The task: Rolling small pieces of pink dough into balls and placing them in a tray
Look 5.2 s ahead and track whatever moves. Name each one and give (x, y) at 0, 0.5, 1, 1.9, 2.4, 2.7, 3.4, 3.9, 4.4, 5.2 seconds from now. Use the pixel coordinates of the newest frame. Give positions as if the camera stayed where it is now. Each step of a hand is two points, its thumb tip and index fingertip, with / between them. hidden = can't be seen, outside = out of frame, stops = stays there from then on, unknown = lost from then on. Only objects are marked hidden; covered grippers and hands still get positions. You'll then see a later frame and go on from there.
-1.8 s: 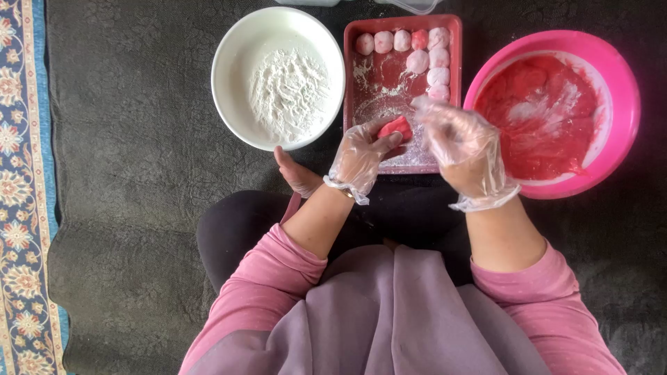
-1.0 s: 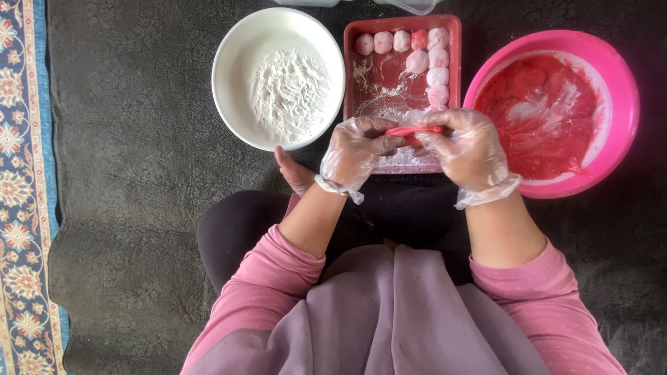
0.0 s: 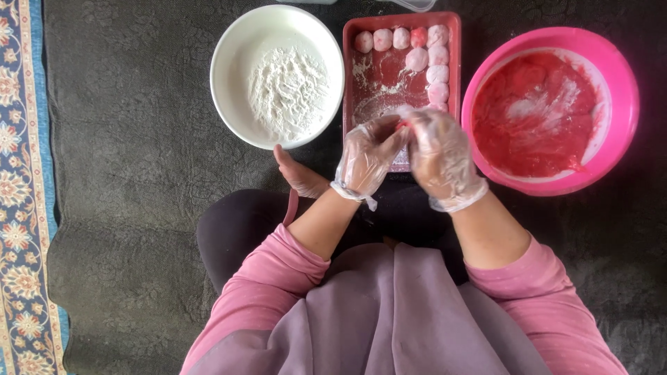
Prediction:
small piece of pink dough: (403, 125) (399, 124) (411, 136) (409, 135) (405, 145) (407, 136) (389, 137) (404, 147) (408, 137) (384, 127)
left hand: (414, 127)/(408, 117) (403, 123)/(396, 109) (405, 135)/(402, 132) (321, 143)/(372, 121) (255, 160)/(339, 123) (313, 157)/(358, 131) (402, 142)/(396, 127) (411, 154)/(407, 140) (379, 136)/(378, 127) (403, 139)/(382, 110)
right hand: (415, 132)/(402, 112) (429, 128)/(434, 87) (405, 142)/(402, 126) (431, 136)/(434, 121) (448, 143)/(450, 130) (439, 144)/(444, 116) (416, 146)/(411, 117) (403, 151)/(403, 134) (432, 130)/(432, 120) (398, 170)/(392, 106)

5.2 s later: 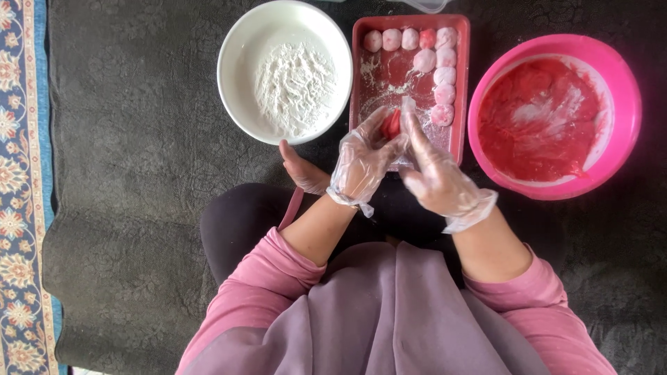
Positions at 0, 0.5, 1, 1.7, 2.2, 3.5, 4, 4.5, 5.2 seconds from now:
small piece of pink dough: (393, 125) (410, 146) (414, 144) (411, 145) (386, 118) hidden (397, 151) hidden hidden
left hand: (412, 137)/(391, 108) (405, 145)/(405, 125) (400, 138)/(400, 128) (425, 156)/(424, 141) (323, 140)/(382, 107) (348, 121)/(410, 115) (331, 109)/(405, 96) (352, 171)/(385, 98) (308, 109)/(370, 84)
right hand: (406, 168)/(404, 104) (402, 155)/(405, 133) (432, 144)/(431, 141) (412, 154)/(415, 139) (378, 167)/(380, 120) (391, 190)/(398, 127) (375, 181)/(388, 116) (349, 240)/(342, 160) (362, 166)/(379, 117)

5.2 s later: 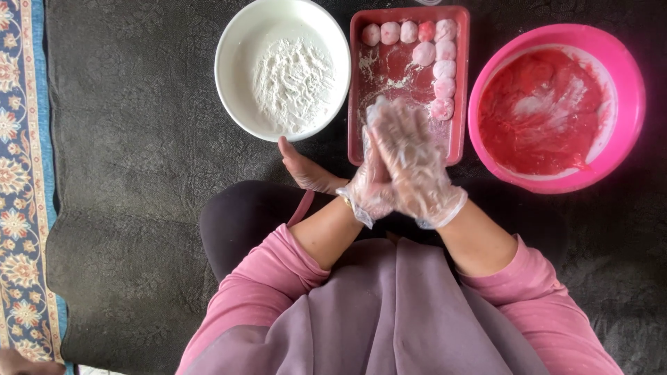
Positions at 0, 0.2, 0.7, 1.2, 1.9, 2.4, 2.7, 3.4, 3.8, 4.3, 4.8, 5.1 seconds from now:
left hand: (303, 105)/(366, 77) (302, 108)/(367, 80) (337, 113)/(416, 107) (324, 114)/(397, 94) (347, 113)/(422, 102) (320, 107)/(400, 89) (315, 108)/(395, 88) (356, 122)/(428, 128) (333, 109)/(400, 104) (362, 121)/(435, 130) (322, 95)/(395, 84) (327, 106)/(407, 85)
right hand: (359, 161)/(374, 111) (345, 218)/(348, 148) (371, 176)/(390, 99) (350, 240)/(341, 156) (349, 220)/(350, 138) (375, 184)/(381, 106) (417, 175)/(410, 117) (379, 164)/(394, 99) (353, 234)/(345, 150) (384, 156)/(409, 88) (353, 230)/(351, 141) (386, 173)/(404, 102)

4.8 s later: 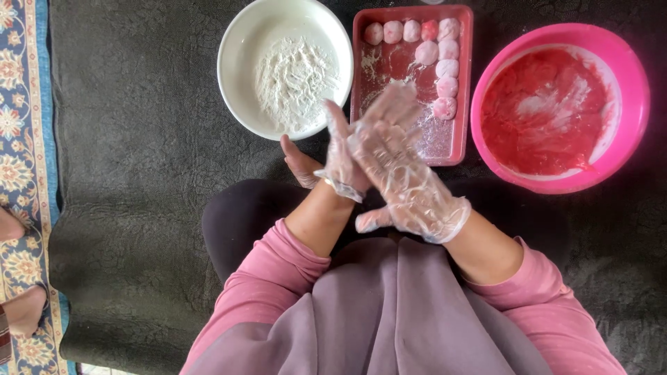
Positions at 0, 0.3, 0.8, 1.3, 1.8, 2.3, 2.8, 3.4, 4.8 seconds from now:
small piece of pink dough: (412, 153) (410, 152) (411, 155) (412, 157) (411, 141) (416, 134) (427, 116) (419, 109) (414, 110)
left hand: (324, 94)/(398, 85) (329, 106)/(410, 85) (322, 109)/(402, 83) (362, 110)/(448, 131) (359, 103)/(427, 112) (399, 109)/(405, 107) (325, 65)/(299, 51) (328, 73)/(296, 56) (395, 107)/(402, 105)
right hand: (355, 230)/(353, 142) (388, 173)/(407, 102) (353, 235)/(344, 149) (384, 174)/(398, 91) (392, 148)/(396, 115) (404, 135)/(397, 105) (420, 115)/(422, 97) (414, 110)/(417, 94) (415, 118)/(407, 99)

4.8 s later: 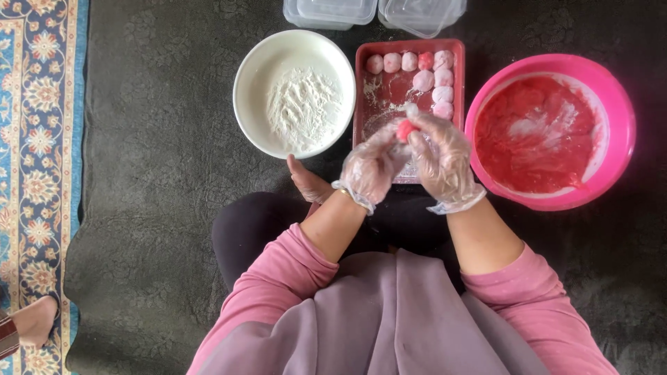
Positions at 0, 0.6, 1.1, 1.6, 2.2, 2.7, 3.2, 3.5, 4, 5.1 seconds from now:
small piece of pink dough: (406, 130) (404, 138) (403, 145) (399, 143) (396, 142) (399, 135) (407, 139) (412, 141) hidden hidden
left hand: (390, 128)/(397, 126) (395, 137)/(403, 131) (352, 96)/(420, 109) (384, 125)/(415, 119) (390, 134)/(400, 134) (389, 115)/(406, 117) (378, 106)/(405, 108) (409, 135)/(415, 124) (348, 99)/(384, 95) (371, 116)/(394, 103)
right hand: (406, 136)/(398, 120) (406, 129)/(405, 94) (383, 148)/(386, 103) (353, 203)/(359, 151) (377, 155)/(394, 108) (398, 139)/(402, 117) (385, 146)/(388, 137) (425, 121)/(417, 113) (376, 166)/(368, 130) (383, 158)/(395, 124)

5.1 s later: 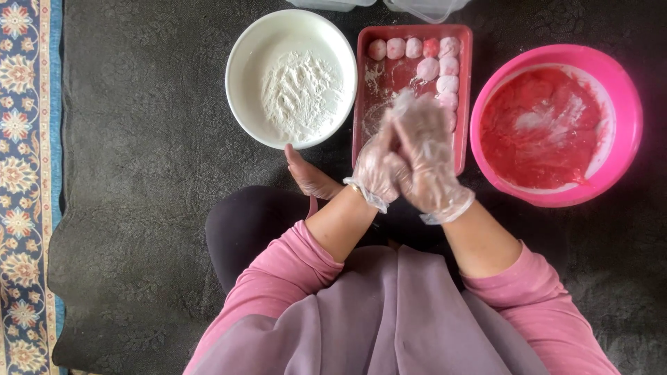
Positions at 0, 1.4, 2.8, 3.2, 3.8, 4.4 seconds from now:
small piece of pink dough: hidden (428, 145) hidden hidden hidden (404, 126)
left hand: (378, 105)/(403, 92) (376, 105)/(445, 113) (356, 93)/(409, 102) (355, 94)/(418, 101) (383, 105)/(431, 132) (362, 93)/(405, 103)
right hand: (393, 152)/(407, 116) (404, 144)/(426, 103) (380, 157)/(383, 115) (365, 186)/(374, 114) (388, 151)/(409, 107) (407, 136)/(406, 115)

